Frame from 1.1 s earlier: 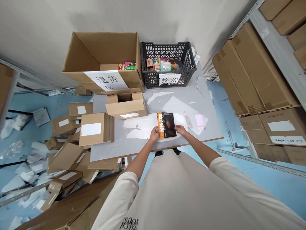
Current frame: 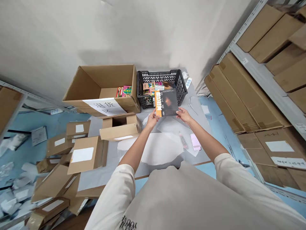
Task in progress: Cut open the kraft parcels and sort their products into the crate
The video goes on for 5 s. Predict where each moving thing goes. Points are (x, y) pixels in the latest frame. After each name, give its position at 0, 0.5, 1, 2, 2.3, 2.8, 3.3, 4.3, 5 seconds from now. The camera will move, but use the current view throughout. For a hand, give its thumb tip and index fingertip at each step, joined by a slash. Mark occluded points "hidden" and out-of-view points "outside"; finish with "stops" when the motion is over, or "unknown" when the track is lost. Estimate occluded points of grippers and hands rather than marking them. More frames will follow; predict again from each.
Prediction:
black and orange product box: (166, 103) (169, 89) stops
white foam wrapping sheet: (178, 131) (178, 131) (178, 131) (158, 142) (159, 147) (159, 136) (146, 127) (121, 127) (118, 127)
left hand: (161, 115)/(157, 109) (161, 104)/(158, 102) (164, 124)/(162, 124) (160, 141)/(160, 134) (159, 137)/(158, 138) (160, 133)/(157, 130) (145, 134)/(144, 132) (121, 135)/(124, 128) (116, 137)/(119, 130)
right hand: (174, 111)/(176, 109) (175, 101)/(177, 100) (176, 127)/(175, 126) (162, 144)/(157, 138) (163, 142)/(161, 134) (164, 134)/(163, 133) (148, 135)/(147, 124) (127, 126)/(126, 122) (122, 127)/(126, 128)

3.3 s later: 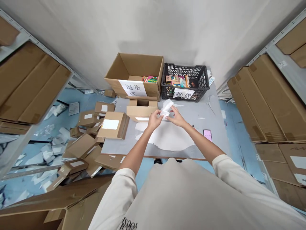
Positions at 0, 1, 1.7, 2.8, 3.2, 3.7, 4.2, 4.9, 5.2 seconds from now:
white foam wrapping sheet: (166, 109) (139, 106) (137, 106) hidden hidden hidden hidden hidden hidden
open kraft parcel box: (142, 111) (142, 111) (145, 112) (151, 113) (152, 111) (124, 109) (84, 135) (88, 159) (88, 159)
left hand: (163, 116)/(163, 114) (141, 114)/(144, 109) (137, 115)/(140, 110) (142, 123)/(142, 117) (146, 127)/(144, 120) (116, 134)/(108, 124) (58, 167)/(47, 161) (71, 163)/(71, 156) (94, 147)/(95, 142)
right hand: (166, 117)/(166, 108) (147, 108)/(146, 105) (143, 109)/(145, 110) (160, 119)/(161, 114) (165, 120)/(165, 113) (136, 120)/(134, 109) (78, 143)/(74, 136) (92, 140)/(90, 138) (113, 129)/(112, 126)

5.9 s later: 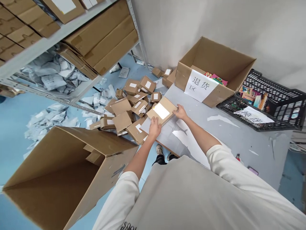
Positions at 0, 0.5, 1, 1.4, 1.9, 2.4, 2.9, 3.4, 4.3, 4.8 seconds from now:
taped kraft parcel with white label: (162, 112) (177, 118) (211, 134) (220, 145) (219, 145) (220, 144) (221, 143) (220, 144) stops
left hand: (160, 124)/(159, 118) (168, 125)/(171, 119) (195, 136)/(201, 132) (202, 145)/(208, 137) (206, 135)/(206, 126) (211, 131)/(209, 122) (207, 133)/(204, 128) (206, 135)/(205, 125) (202, 137)/(200, 134) (203, 138)/(201, 125)
right hand: (173, 112)/(175, 106) (187, 123)/(190, 121) (217, 143)/(220, 142) (226, 154)/(227, 155) (228, 146)/(231, 141) (234, 143)/(236, 141) (230, 147)/(230, 148) (228, 148)/(233, 142) (225, 151)/(228, 153) (224, 151)/(229, 142)

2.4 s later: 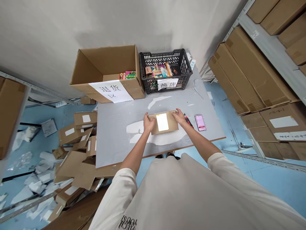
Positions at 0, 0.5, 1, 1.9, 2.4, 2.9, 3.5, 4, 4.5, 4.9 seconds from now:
taped kraft parcel with white label: (163, 122) (163, 121) (164, 121) (162, 123) (163, 123) (163, 119) (163, 120) (159, 119) (147, 122) (158, 120)
left hand: (153, 118)/(148, 112) (152, 122)/(149, 119) (154, 123)/(148, 116) (152, 127)/(149, 126) (154, 127)/(146, 118) (151, 118)/(145, 114) (152, 122)/(149, 119) (146, 124)/(149, 121) (148, 122)/(149, 117) (151, 123)/(153, 118)
right hand: (172, 112)/(175, 108) (174, 117)/(176, 116) (173, 118)/(175, 111) (173, 122)/(177, 121) (172, 123)/(172, 113) (173, 111)/(175, 108) (175, 117)/(174, 118) (172, 115)/(172, 114) (158, 120)/(162, 115) (166, 119)/(167, 114)

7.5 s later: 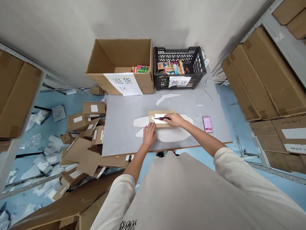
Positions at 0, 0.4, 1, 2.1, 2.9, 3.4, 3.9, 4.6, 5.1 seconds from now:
red and black utility knife: (162, 118) (159, 119) (158, 118) (159, 119) (185, 118) (188, 119) (184, 117) (186, 124) (186, 121)
left hand: (154, 132)/(157, 123) (154, 133)/(158, 124) (153, 134)/(157, 123) (153, 135)/(156, 123) (155, 135)/(156, 124) (168, 127)/(169, 118) (167, 127)/(169, 119) (167, 128)/(169, 119) (166, 118)/(167, 111)
right hand: (163, 120)/(163, 119) (157, 120)/(159, 120) (160, 119)/(161, 119) (161, 120)/(162, 120) (187, 118)/(187, 120) (190, 120)/(189, 122) (185, 118)/(184, 119) (185, 124)/(186, 127) (187, 122)/(183, 120)

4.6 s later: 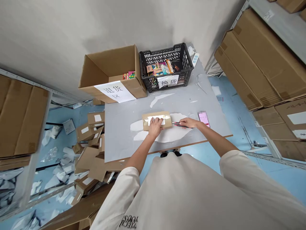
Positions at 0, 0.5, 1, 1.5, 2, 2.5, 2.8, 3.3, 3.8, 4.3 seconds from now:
taped kraft parcel with white label: (157, 121) (157, 121) (156, 120) (156, 120) (157, 120) (157, 121) (158, 122) (160, 126) (165, 124) (158, 123)
red and black utility knife: (178, 123) (178, 120) (175, 120) (177, 118) (176, 116) (175, 107) (163, 111) (169, 118) (179, 114) (178, 117)
left hand: (162, 128)/(162, 120) (159, 120)/(160, 112) (159, 118)/(160, 112) (159, 117)/(160, 113) (162, 118)/(160, 111) (162, 122)/(159, 114) (158, 129)/(157, 123) (156, 132)/(154, 125) (173, 125)/(166, 114) (163, 132)/(168, 120)
right hand: (178, 123)/(180, 126) (179, 121)/(176, 119) (178, 123)/(174, 119) (179, 120)/(176, 116) (178, 119)/(175, 115) (176, 110)/(174, 106) (165, 113)/(163, 111) (170, 121)/(170, 119) (177, 116)/(178, 115) (178, 117)/(178, 119)

